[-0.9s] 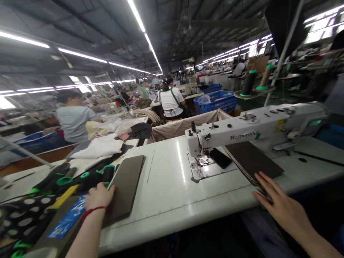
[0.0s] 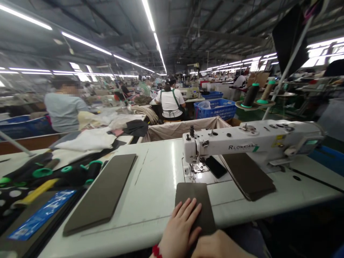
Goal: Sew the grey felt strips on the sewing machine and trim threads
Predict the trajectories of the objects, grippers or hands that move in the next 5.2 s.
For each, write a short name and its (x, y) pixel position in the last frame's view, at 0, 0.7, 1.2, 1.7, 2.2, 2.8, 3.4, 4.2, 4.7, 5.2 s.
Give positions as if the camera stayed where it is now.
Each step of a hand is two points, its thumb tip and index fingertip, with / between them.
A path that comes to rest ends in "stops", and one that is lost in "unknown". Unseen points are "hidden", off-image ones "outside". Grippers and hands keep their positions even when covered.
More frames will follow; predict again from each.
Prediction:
grey felt strip: (195, 215) (184, 209) (187, 207) (187, 207) (186, 206) (185, 200) (183, 185) (181, 170) (179, 162) (178, 155)
small thread snips: (229, 192) (200, 186) stops
left hand: (199, 229)/(203, 206) (186, 207)/(189, 187) (188, 202)/(191, 183) (188, 201)/(191, 183) (187, 199)/(190, 183) (186, 198)/(189, 182) unknown
right hand: (197, 257)/outside (205, 188)/(196, 177) stops

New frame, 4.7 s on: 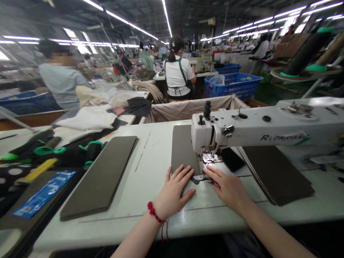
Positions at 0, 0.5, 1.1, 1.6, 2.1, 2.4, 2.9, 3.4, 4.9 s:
grey felt strip: (185, 150) (184, 141) (185, 141) (185, 141) (185, 139) (182, 146) (159, 210) (189, 208) (189, 209)
small thread snips: (209, 180) (209, 181) (210, 181) (211, 181) (210, 180) (211, 181) (212, 179) (261, 222) (250, 231)
left hand: (194, 191)/(196, 171) (194, 190)/(195, 170) (195, 190)/(194, 169) (194, 189)/(193, 169) (193, 172)/(189, 156) (179, 159)/(175, 151) (150, 207)/(150, 199) (186, 199)/(194, 185) (188, 203)/(183, 180)
right hand: (216, 182)/(204, 169) (216, 182)/(204, 170) (216, 182)/(204, 170) (215, 183)/(204, 170) (215, 183)/(205, 171) (216, 184)/(205, 171) (216, 183)/(206, 171) (258, 218)/(245, 207) (240, 231)/(245, 241)

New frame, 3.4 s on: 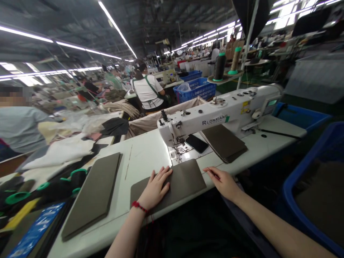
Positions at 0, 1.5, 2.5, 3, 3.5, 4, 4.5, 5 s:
grey felt strip: (170, 186) (170, 186) (99, 188) (95, 191) stops
grey felt strip: (224, 141) (224, 141) (223, 143) (201, 163) (170, 200) (173, 187) (173, 185) (173, 182)
small thread snips: (214, 175) (212, 185) (228, 159) (205, 162) (180, 166) (184, 165) stops
left hand: (169, 183)/(173, 172) (169, 184)/(164, 170) (98, 179)/(82, 178) (143, 179)/(139, 164) (170, 197)/(170, 180) (174, 180)/(173, 165) unknown
right hand: (211, 173)/(206, 171) (206, 187)/(211, 193) (226, 161)/(223, 149) (212, 201)/(202, 195) (183, 168)/(175, 161) (187, 166)/(178, 158) stops

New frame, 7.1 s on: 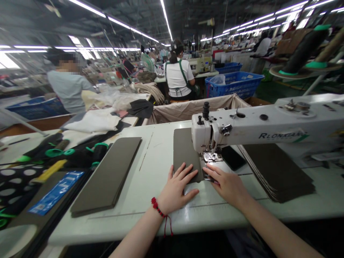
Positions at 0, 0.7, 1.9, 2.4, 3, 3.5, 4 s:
grey felt strip: hidden hidden (187, 141) (186, 140) (162, 201) (190, 204) (194, 213)
small thread snips: (210, 179) (210, 180) (211, 178) (212, 178) (213, 177) (265, 221) (253, 229)
right hand: (214, 180)/(204, 168) (214, 181)/(204, 168) (215, 181)/(205, 169) (217, 181)/(207, 169) (217, 180)/(208, 170) (254, 213)/(252, 218) (254, 237)/(254, 239)

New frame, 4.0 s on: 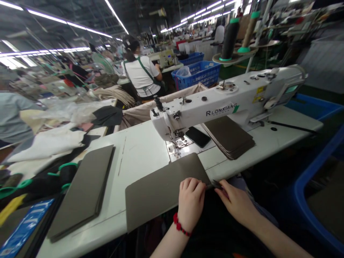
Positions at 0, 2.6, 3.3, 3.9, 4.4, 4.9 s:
grey felt strip: (166, 189) (81, 190) stops
grey felt strip: (228, 135) (177, 193) (169, 187) (170, 183) (169, 181) (169, 178)
small thread snips: (218, 186) hidden (181, 160) stops
left hand: (204, 187)/(206, 189) (184, 205)/(184, 180) (170, 182)/(172, 166) (171, 178)/(174, 163) stops
right hand: (218, 190)/(220, 192) (173, 250)/(176, 246) (187, 160)/(177, 153) stops

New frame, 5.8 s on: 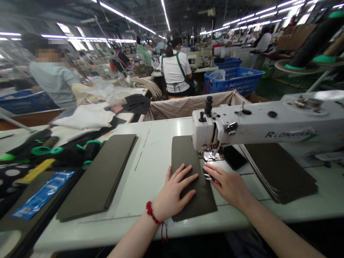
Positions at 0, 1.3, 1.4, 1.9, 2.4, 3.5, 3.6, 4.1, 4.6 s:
grey felt strip: (190, 173) (183, 140) (183, 140) (183, 139) (183, 139) (165, 184) (153, 200) (183, 206) (191, 209)
small thread snips: (210, 178) (211, 178) (211, 177) (211, 177) (211, 177) (215, 178) (220, 179) (261, 254) (253, 230)
left hand: (193, 191)/(199, 176) (194, 179)/(193, 162) (194, 178)/(193, 162) (194, 176)/(193, 160) (194, 176)/(193, 159) (170, 176)/(170, 164) (158, 192)/(164, 177) (176, 210)/(195, 200) (202, 224)/(209, 200)
right hand: (214, 179)/(204, 168) (215, 179)/(205, 168) (215, 179)/(205, 168) (215, 179)/(204, 168) (215, 179)/(204, 168) (219, 181)/(209, 171) (223, 183)/(214, 173) (252, 250)/(247, 253) (253, 236)/(253, 240)

